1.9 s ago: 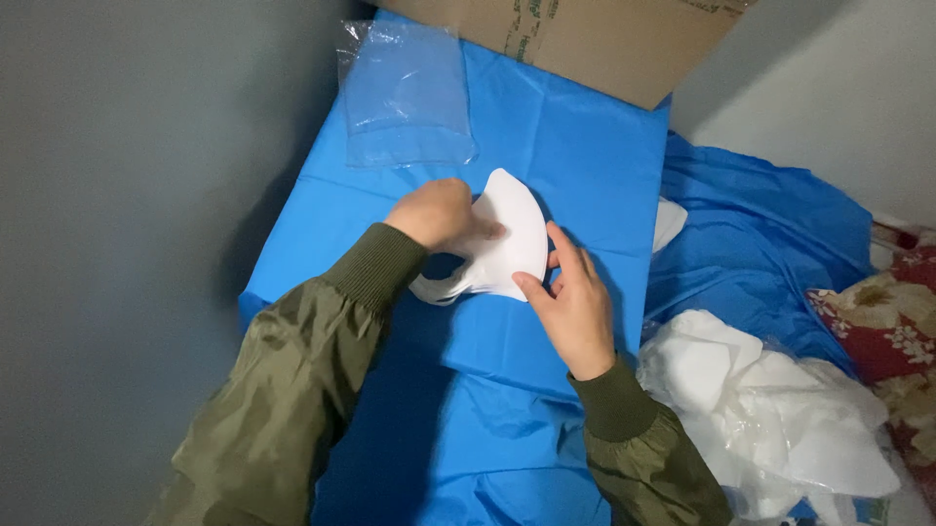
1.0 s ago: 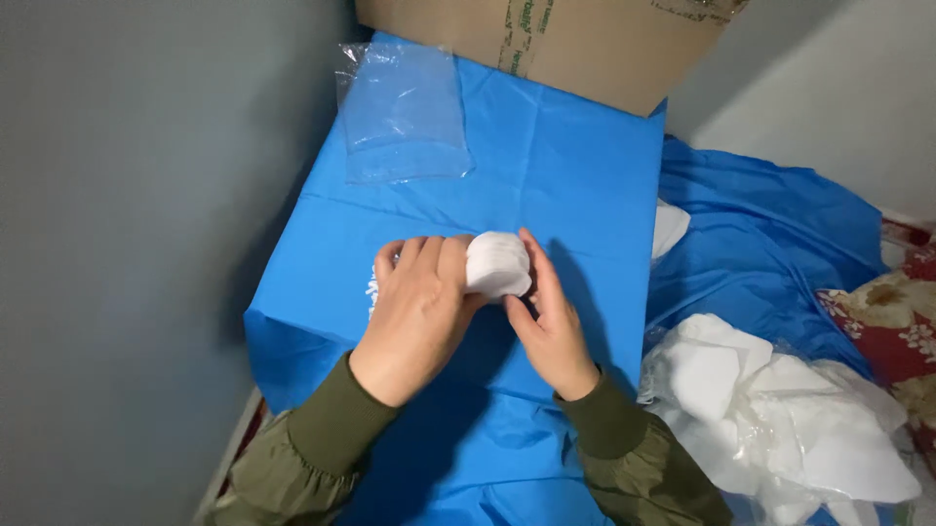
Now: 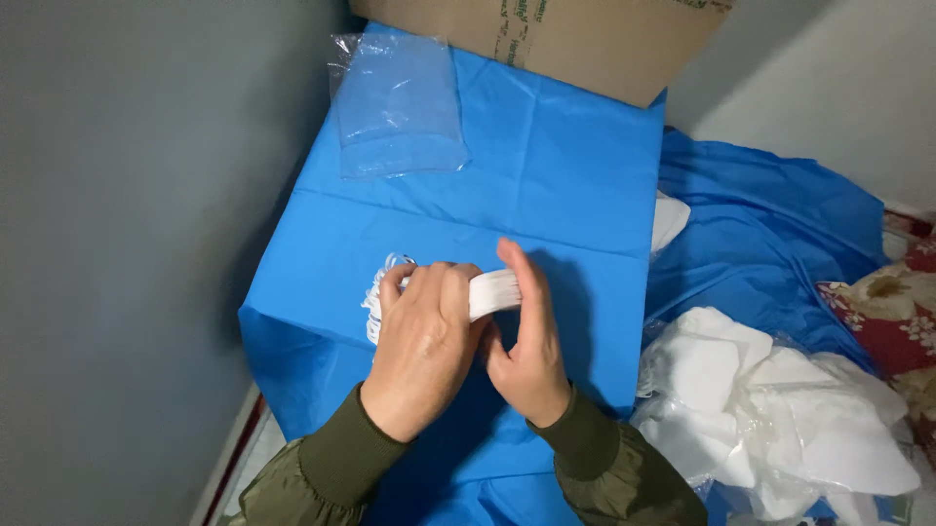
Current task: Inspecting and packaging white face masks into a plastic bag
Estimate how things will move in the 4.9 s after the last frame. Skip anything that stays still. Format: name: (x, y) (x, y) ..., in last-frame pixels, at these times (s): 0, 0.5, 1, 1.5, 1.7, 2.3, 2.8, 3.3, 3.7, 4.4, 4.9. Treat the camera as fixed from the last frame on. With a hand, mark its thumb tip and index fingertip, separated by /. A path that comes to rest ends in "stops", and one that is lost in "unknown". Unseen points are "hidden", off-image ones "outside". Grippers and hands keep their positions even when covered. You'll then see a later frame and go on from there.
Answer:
stack of white face masks: (483, 294) (482, 299) (472, 288) (462, 296) (463, 297) (456, 291) (459, 277) (455, 273) (450, 276) (435, 274) (435, 267)
clear plastic bag: (398, 105) (398, 105) (398, 105) (398, 105) (398, 105) (398, 105) (398, 105) (401, 101) (419, 150) (434, 157) (434, 159)
left hand: (481, 313)/(475, 279) (483, 313)/(470, 280) (472, 301)/(460, 272) (464, 321)/(447, 275) (455, 315)/(448, 281) (464, 312)/(432, 276) (395, 315)/(393, 277) (371, 150)/(360, 84) (396, 179)/(391, 186) (405, 200)/(406, 199) (413, 231)/(414, 218)
right hand: (493, 321)/(514, 246) (498, 326)/(515, 252) (534, 312)/(603, 240) (543, 314)/(580, 221) (490, 338)/(513, 255) (483, 310)/(504, 239) (505, 278)/(525, 216) (493, 271)/(508, 214) (488, 274)/(487, 225) (477, 261)/(455, 238) (473, 246)/(459, 222)

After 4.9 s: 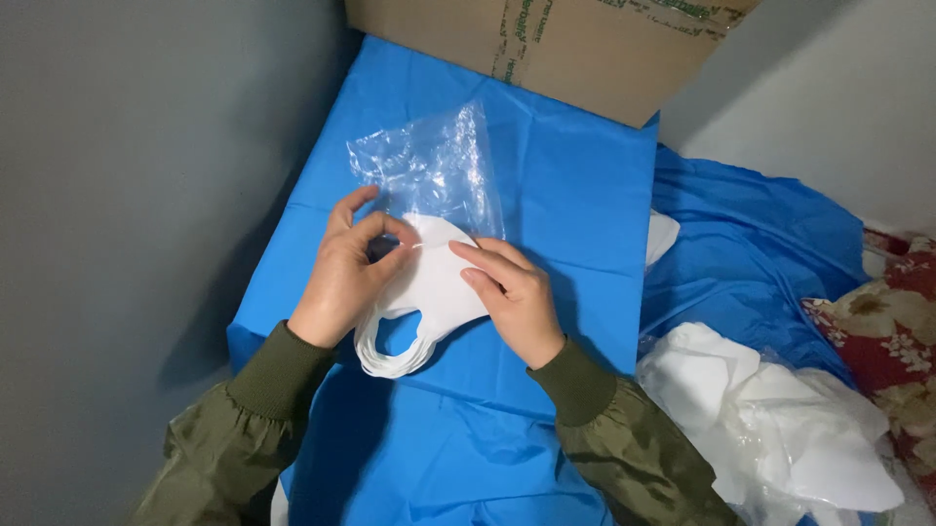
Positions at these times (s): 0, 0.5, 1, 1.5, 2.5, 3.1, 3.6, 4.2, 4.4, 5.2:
stack of white face masks: (427, 289) (433, 277) (418, 275) (418, 271) (436, 253) (430, 224) (398, 183) (433, 208) stops
clear plastic bag: (429, 183) (428, 195) (419, 197) (423, 202) (423, 206) (410, 204) (398, 197) (427, 221) (428, 216) (436, 216)
left hand: (405, 252)/(407, 239) (415, 270)/(365, 217) (403, 260)/(363, 212) (388, 270)/(391, 235) (370, 268)/(368, 238) (379, 282)/(367, 228) (388, 283)/(371, 216) (362, 291)/(375, 265) (399, 286)/(417, 258) (436, 239)/(377, 203)
right hand: (466, 268)/(453, 244) (473, 261)/(460, 237) (477, 291)/(434, 247) (475, 281)/(434, 242) (489, 258)/(409, 241) (453, 237)/(400, 210) (423, 205)/(371, 156) (456, 266)/(443, 223) (450, 280)/(437, 238) (446, 285)/(440, 251)

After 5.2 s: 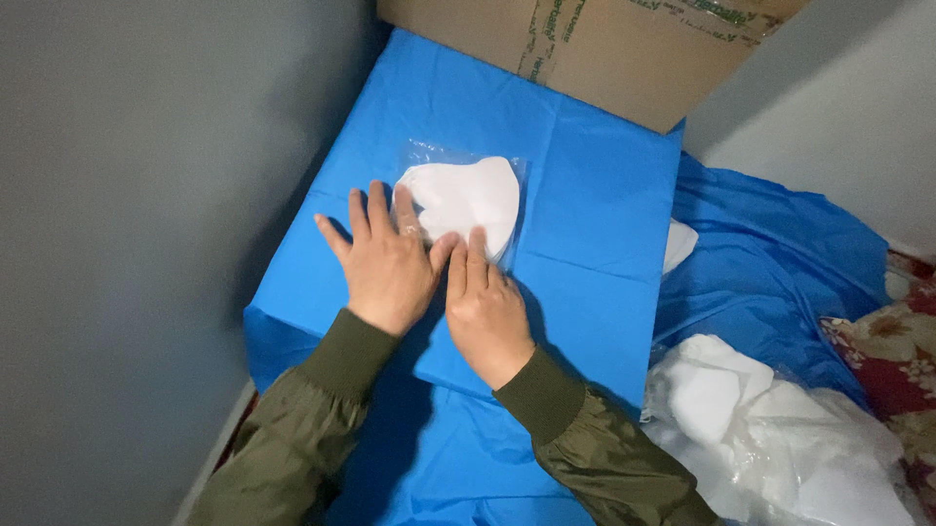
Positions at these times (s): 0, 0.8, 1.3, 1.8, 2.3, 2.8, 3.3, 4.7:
stack of white face masks: (459, 205) (464, 204) (461, 209) (458, 209) (455, 216) (449, 215) (450, 243) hidden
clear plastic bag: (461, 207) (463, 216) (460, 221) (458, 220) (456, 212) (450, 211) (451, 237) hidden
left hand: (456, 232)/(400, 193) (437, 262)/(432, 206) (413, 246)/(425, 214) (413, 244)/(419, 245) (414, 278)/(403, 269) (397, 248)/(385, 244) (436, 284)/(448, 238) (467, 296)/(445, 242)
right hand: (464, 278)/(461, 244) (480, 290)/(476, 252) (483, 288)/(474, 253) (490, 315)/(469, 266) (489, 261)/(487, 257) (487, 255)/(495, 255) (497, 264)/(518, 221) (659, 274)/(691, 272)

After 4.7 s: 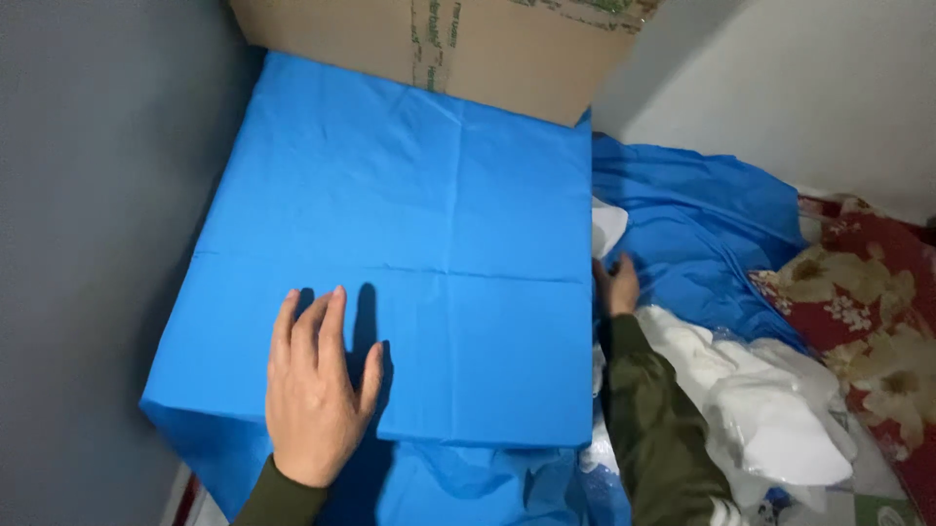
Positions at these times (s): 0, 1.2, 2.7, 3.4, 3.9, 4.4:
clear plastic bag: hidden (538, 282) (335, 182) (315, 144) stops
bundle of white face masks: hidden (536, 334) (482, 319) (519, 227) (512, 238) (514, 242)
left hand: (380, 342)/(343, 291) (494, 334)/(448, 218) (378, 276)/(367, 233) (369, 305)/(371, 263) (358, 305)/(361, 276) (360, 305)/(363, 279)
right hand: (593, 258)/(623, 249) (538, 324)/(543, 266) (544, 248)/(560, 199) (559, 178)/(574, 149) (561, 182)/(578, 168) (562, 180)/(580, 168)

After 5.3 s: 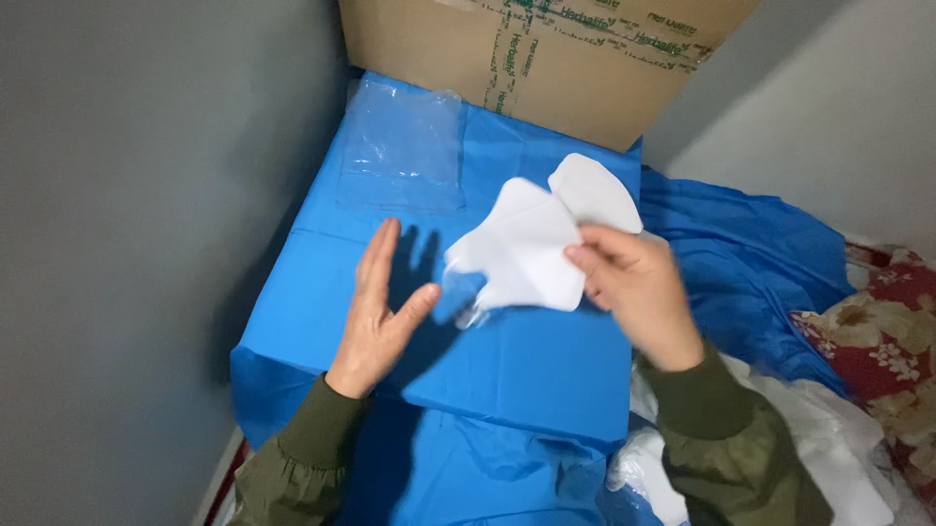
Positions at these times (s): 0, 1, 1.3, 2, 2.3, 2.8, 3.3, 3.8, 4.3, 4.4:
single white face mask: (519, 251) (474, 269) (477, 269) (477, 269) (477, 269) (477, 269) hidden hidden hidden hidden
single white face mask: hidden hidden hidden hidden (588, 191) (533, 228) (479, 267) stops
left hand: (436, 286)/(397, 220) (400, 287)/(411, 275) (413, 288)/(411, 271) (416, 285)/(411, 270) (415, 286)/(411, 271) (440, 281)/(407, 221) (414, 281)/(418, 258) (405, 283)/(411, 271) (422, 282)/(411, 263) (419, 279)/(411, 260)
right hand: (574, 252)/(563, 241) (517, 278)/(502, 260) (589, 220)/(590, 191) (599, 221)/(631, 182) (615, 214)/(623, 182) (589, 239)/(587, 226) (522, 278)/(520, 243) (514, 282)/(505, 265) (606, 209)/(625, 178) (604, 210)/(640, 179)

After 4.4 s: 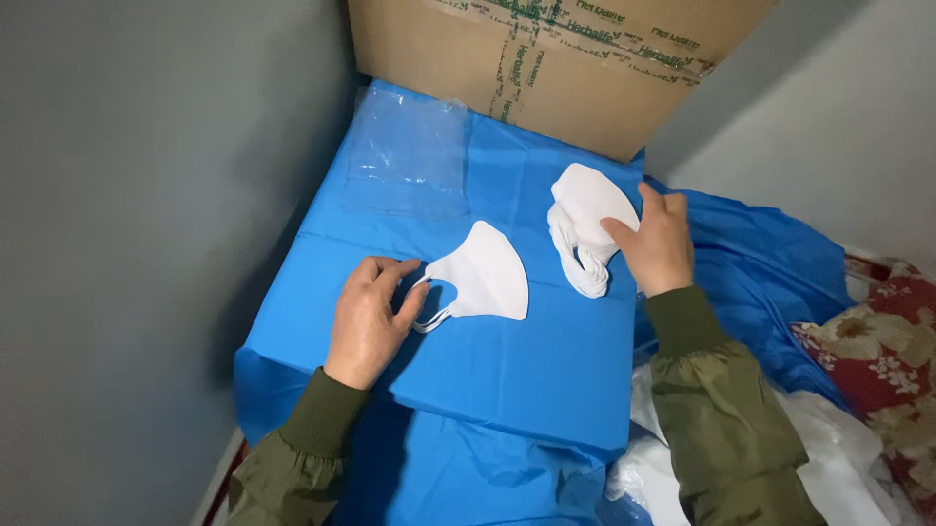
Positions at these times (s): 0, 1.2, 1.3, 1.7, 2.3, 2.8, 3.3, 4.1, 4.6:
single white face mask: hidden (585, 195) (559, 213) (487, 253) (481, 271) stops
left hand: (425, 285)/(417, 266) (420, 277)/(415, 258) (419, 274)/(406, 239) (423, 291)/(421, 251) (420, 293)/(418, 268) (406, 287)/(413, 270) (424, 287)/(420, 268) stops
right hand: (608, 219)/(644, 189) (636, 201)/(638, 197) (617, 221)/(618, 210) (536, 271)/(538, 237) (521, 278)/(514, 254) (520, 283)/(508, 265) (608, 216)/(623, 187) (606, 231)/(627, 206) (606, 230)/(622, 217)

